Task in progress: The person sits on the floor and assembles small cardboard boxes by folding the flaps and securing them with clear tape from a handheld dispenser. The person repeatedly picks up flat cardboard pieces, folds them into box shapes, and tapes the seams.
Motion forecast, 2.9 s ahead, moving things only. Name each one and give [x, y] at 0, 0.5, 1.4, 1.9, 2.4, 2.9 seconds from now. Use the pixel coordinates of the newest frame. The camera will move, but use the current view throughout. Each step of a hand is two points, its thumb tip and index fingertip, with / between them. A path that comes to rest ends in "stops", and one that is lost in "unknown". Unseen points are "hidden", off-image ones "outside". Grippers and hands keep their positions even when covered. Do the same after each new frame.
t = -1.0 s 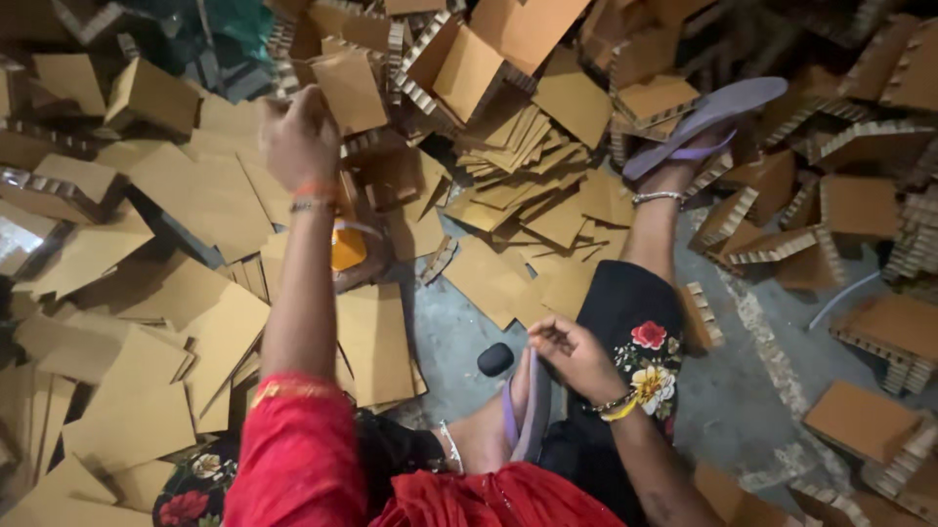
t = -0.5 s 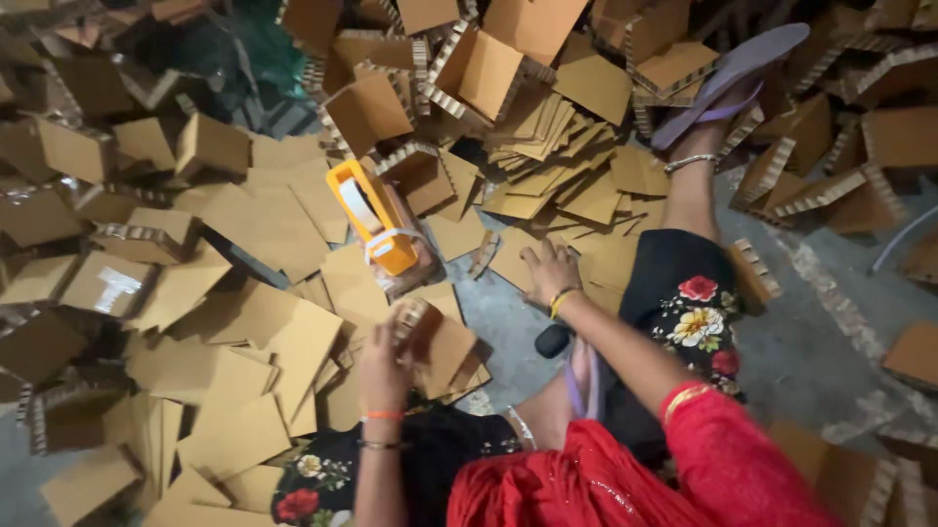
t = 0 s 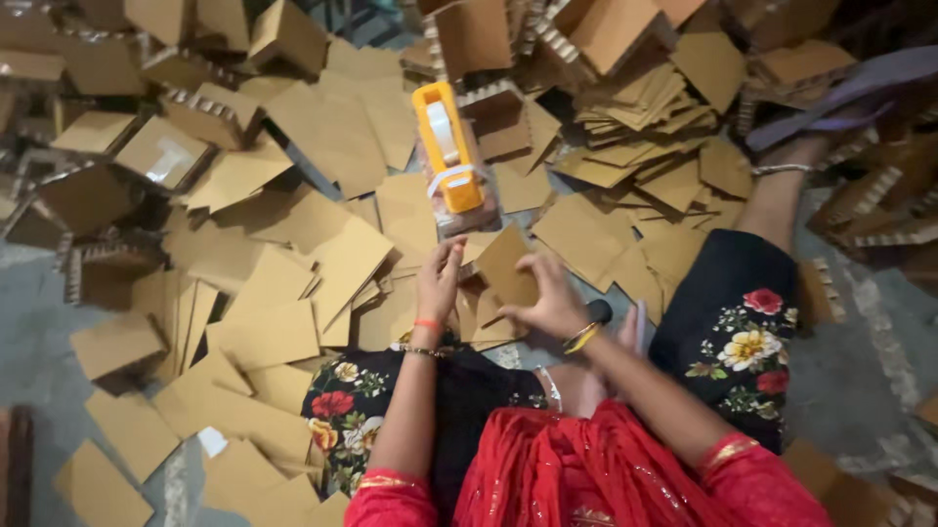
folded honeycomb cardboard piece: [495, 281] [488, 283] [495, 289] [499, 307] [485, 320] [494, 326]
left hand: [461, 253]/[465, 242] [490, 280]/[488, 257] [480, 289]/[482, 267] [474, 260]/[471, 243] [486, 277]/[482, 241] [483, 282]/[465, 251]
right hand: [506, 305]/[530, 264] [490, 297]/[499, 288] [497, 289]/[500, 243] [527, 302]/[515, 281] [504, 316]/[498, 293] [516, 317]/[505, 294]

